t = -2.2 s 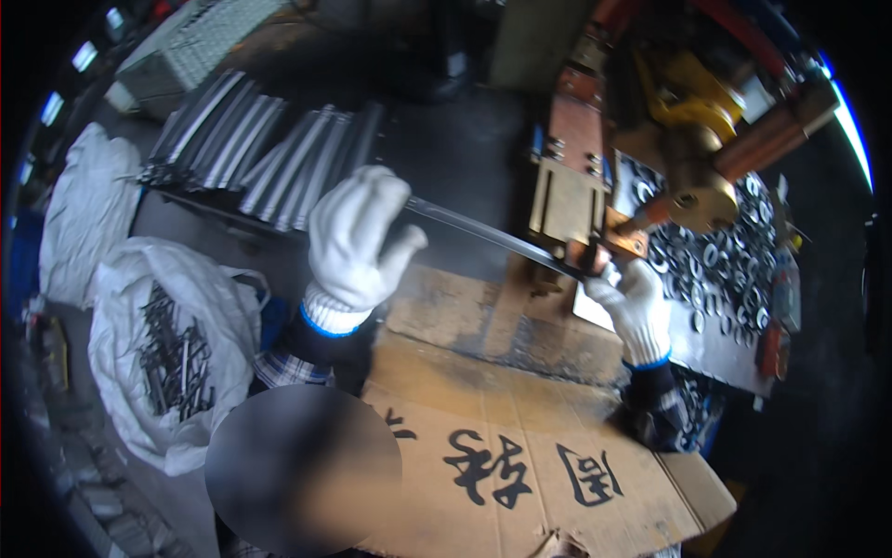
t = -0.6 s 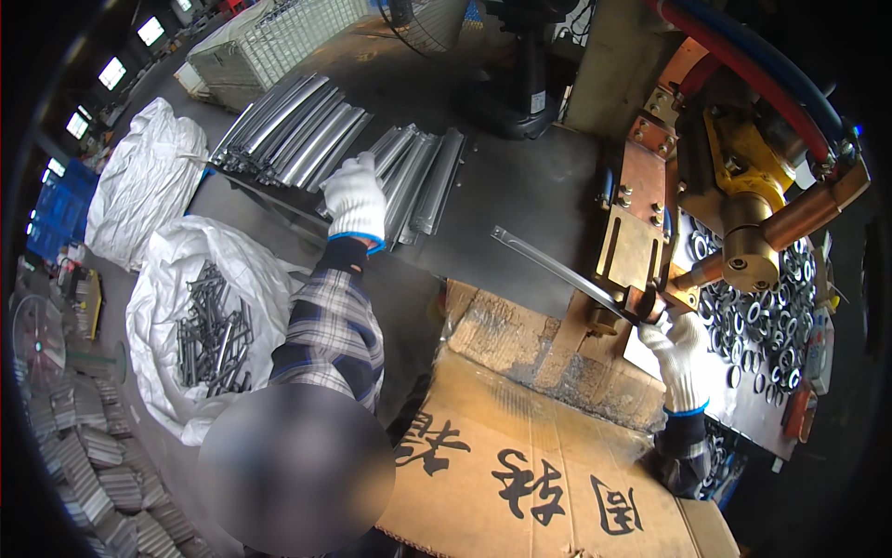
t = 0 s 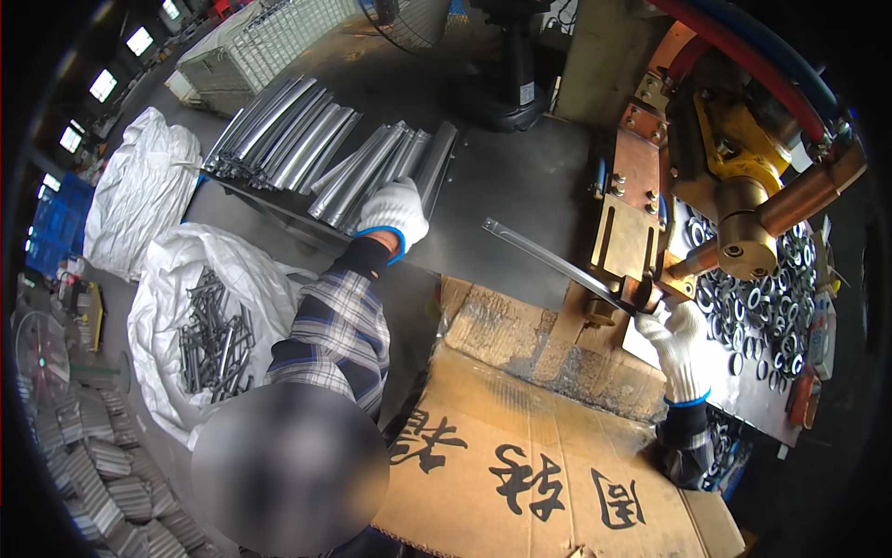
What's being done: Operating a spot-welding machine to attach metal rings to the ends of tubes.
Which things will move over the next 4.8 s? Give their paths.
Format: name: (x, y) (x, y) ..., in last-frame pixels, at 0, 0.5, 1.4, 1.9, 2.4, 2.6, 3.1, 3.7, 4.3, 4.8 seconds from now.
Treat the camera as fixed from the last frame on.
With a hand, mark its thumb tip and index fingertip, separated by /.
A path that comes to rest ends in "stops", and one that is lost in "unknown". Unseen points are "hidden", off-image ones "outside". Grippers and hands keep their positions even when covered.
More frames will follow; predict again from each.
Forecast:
curved metal strip with end ring: (556, 262) (556, 263) (555, 261) (555, 261) (553, 262) (556, 264) (561, 270) (582, 296) (562, 303) (566, 311)
curved metal half-tube strip: hidden hidden (429, 168) (424, 160) (437, 185) (421, 171) (506, 252) (548, 260) (569, 266) (568, 273)
left hand: (421, 215)/(405, 195) (432, 186)/(411, 171) (428, 194)/(410, 204) (414, 187)/(397, 194) (406, 221)/(398, 215) (394, 217)/(401, 203) (446, 274)/(467, 226) (500, 269)/(525, 222) (523, 276)/(543, 235) (530, 281)/(548, 247)
right hand: (643, 321)/(665, 329) (641, 320)/(652, 299) (641, 319)/(652, 305) (640, 319)/(667, 328) (641, 319)/(654, 307) (644, 325)/(656, 303) (635, 319)/(651, 311) (639, 327)/(652, 294) (648, 314)/(669, 285) (647, 316)/(671, 278)

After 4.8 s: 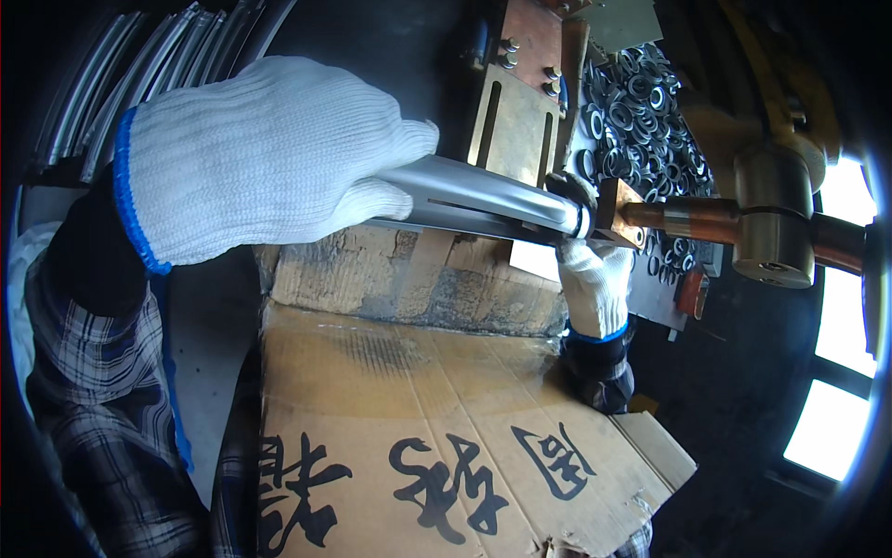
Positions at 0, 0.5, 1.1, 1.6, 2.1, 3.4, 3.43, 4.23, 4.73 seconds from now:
curved metal strip with end ring: (432, 227) (438, 200) (425, 192) (419, 192) (418, 194) (423, 196) (422, 195) (426, 199) (345, 244)
curved metal half-tube strip: (439, 181) (459, 163) (457, 154) (456, 153) (458, 154) (459, 158) (459, 158) (442, 153) (376, 248)
left hand: (377, 203)/(403, 142) (391, 175)/(417, 114) (391, 157)/(428, 100) (391, 147)/(442, 94) (394, 148)/(448, 92) (391, 164)/(432, 103) (392, 165)/(432, 104) (385, 165)/(422, 105) (381, 151)/(415, 154)
right hand: (557, 233)/(579, 179) (563, 221)/(571, 184) (578, 196)/(557, 179) (579, 192)/(557, 175) (588, 191)/(552, 176) (582, 190)/(552, 170) (581, 192)/(551, 173) (578, 186)/(545, 184) (603, 207)/(617, 186)

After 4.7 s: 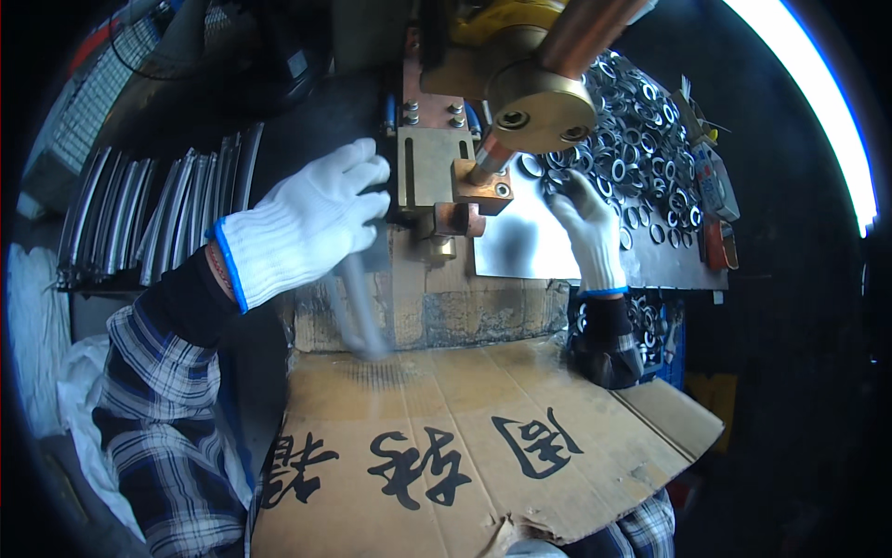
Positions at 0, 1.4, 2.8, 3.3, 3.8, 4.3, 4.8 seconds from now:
curved metal strip with end ring: (334, 293) (301, 194) (401, 190) stops
curved metal half-tube strip: (358, 290) (298, 242) (390, 214) stops
metal ring: (556, 183) (541, 230) (490, 218) (489, 214) (495, 215) (486, 217) (485, 215)
left hand: (340, 220)/(368, 213) (279, 257)/(283, 185) (360, 213)/(378, 189) (361, 219)/(377, 196) (363, 218)/(381, 192) (363, 220)/(377, 202) (367, 225)/(379, 208)
right hand: (556, 197)/(569, 173) (544, 259)/(543, 219) (495, 225)/(496, 169) (484, 239)/(482, 179) (490, 238)/(490, 176) (490, 240)/(478, 177) (480, 238)/(472, 196)

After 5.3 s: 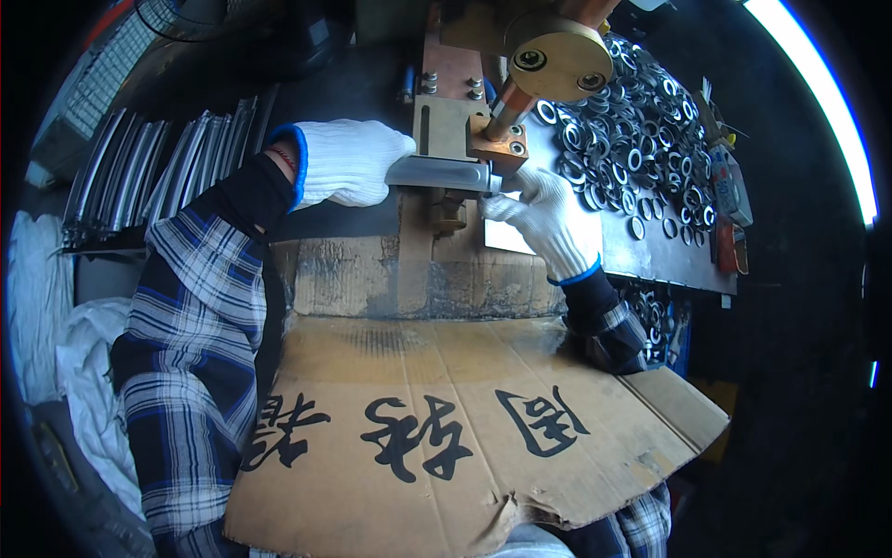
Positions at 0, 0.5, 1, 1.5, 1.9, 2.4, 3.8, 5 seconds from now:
curved metal strip with end ring: (415, 158) hidden hidden hidden hidden (407, 185) (404, 204) (462, 215)
curved metal half-tube strip: (404, 172) (413, 166) (409, 168) (409, 167) (408, 167) (402, 169) (404, 177) (439, 188)
left hand: (372, 177)/(392, 163) (376, 171)/(389, 168) (374, 173)/(385, 171) (373, 172)/(383, 172) (373, 171)/(383, 170) (376, 187)/(385, 174) (374, 194)/(378, 165) (457, 205)/(418, 200)
right hand: (483, 205)/(489, 176) (486, 206)/(491, 178) (479, 205)/(505, 203) (481, 205)/(510, 205) (482, 207)/(510, 206) (478, 203)/(480, 180) (490, 200)/(504, 200) (501, 204)/(501, 186)

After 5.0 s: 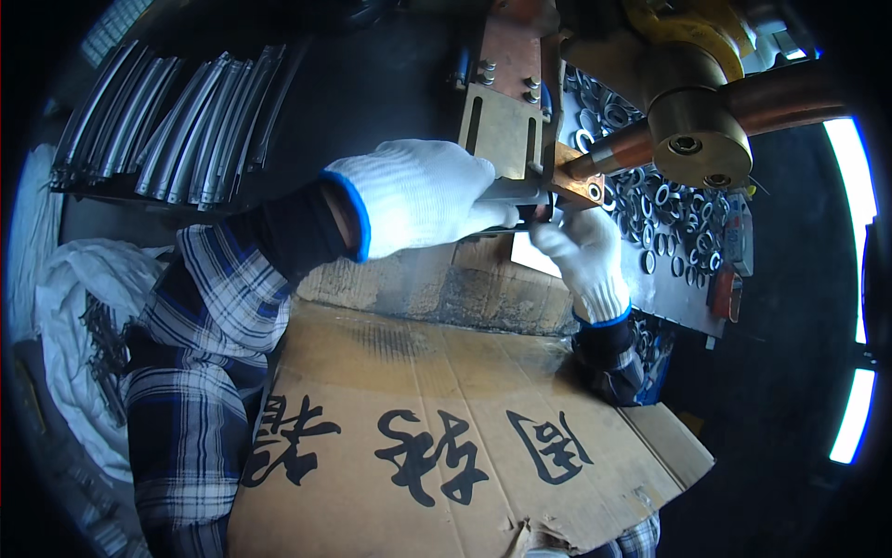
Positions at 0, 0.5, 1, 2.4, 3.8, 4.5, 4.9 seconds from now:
curved metal half-tube strip: (481, 194) (495, 201) (457, 242) (441, 267) (393, 240) (373, 242) (365, 237)
metal ring: (545, 204) (552, 205) (527, 258) (528, 290) (482, 259) (460, 266) (458, 258)
left hand: (500, 218)/(456, 202) (490, 227)/(455, 210) (479, 267)/(462, 237) (482, 294)/(463, 271) (416, 266)/(414, 221) (415, 269)/(400, 237) (449, 199)/(470, 174)
right hand: (539, 224)/(542, 204) (541, 224)/(546, 201) (550, 257)/(564, 211) (560, 288)/(544, 262) (475, 285)/(500, 224) (444, 283)/(458, 228) (443, 277)/(457, 237)

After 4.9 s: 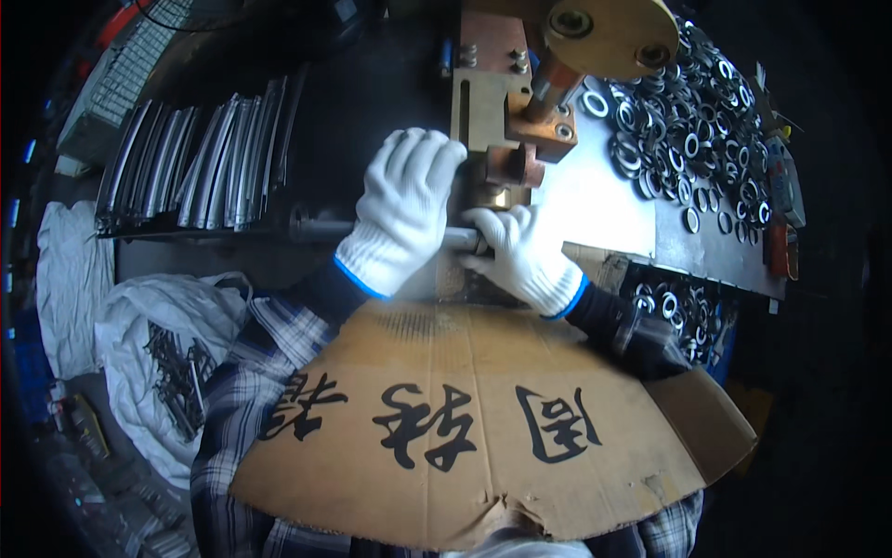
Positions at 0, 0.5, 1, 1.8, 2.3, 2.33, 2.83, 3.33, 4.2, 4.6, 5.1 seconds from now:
curved metal strip with end ring: hidden hidden hidden hidden (728, 287) (719, 285) hidden hidden (471, 197) (485, 198) (482, 194)
curved metal half-tube strip: (387, 233) (377, 231) (414, 250) (597, 257) (708, 267) (700, 266) (474, 276) (459, 309) (435, 165) (441, 165) (442, 162)
metal ring: (481, 241) (491, 246) (504, 253) (680, 236) (779, 232) (772, 228) (577, 283) (545, 306) (546, 180) stops
left hand: (449, 183)/(461, 154) (477, 173)/(491, 124) (432, 268)/(436, 235) (521, 352)/(548, 332) (598, 323)/(623, 273) (622, 322)/(644, 254) (516, 275)/(522, 261) (483, 314)/(484, 294) (441, 170)/(443, 125) (477, 180)/(443, 156) (459, 169)/(461, 146)
right hand: (469, 262)/(476, 221) (469, 259)/(476, 224) (502, 283)/(506, 214) (742, 311)/(746, 308) (666, 317)/(647, 258) (647, 319)/(627, 259) (537, 321)/(555, 226) (523, 337)/(524, 264) (526, 212)/(529, 161) (530, 210)/(548, 171) (534, 203)/(552, 181)

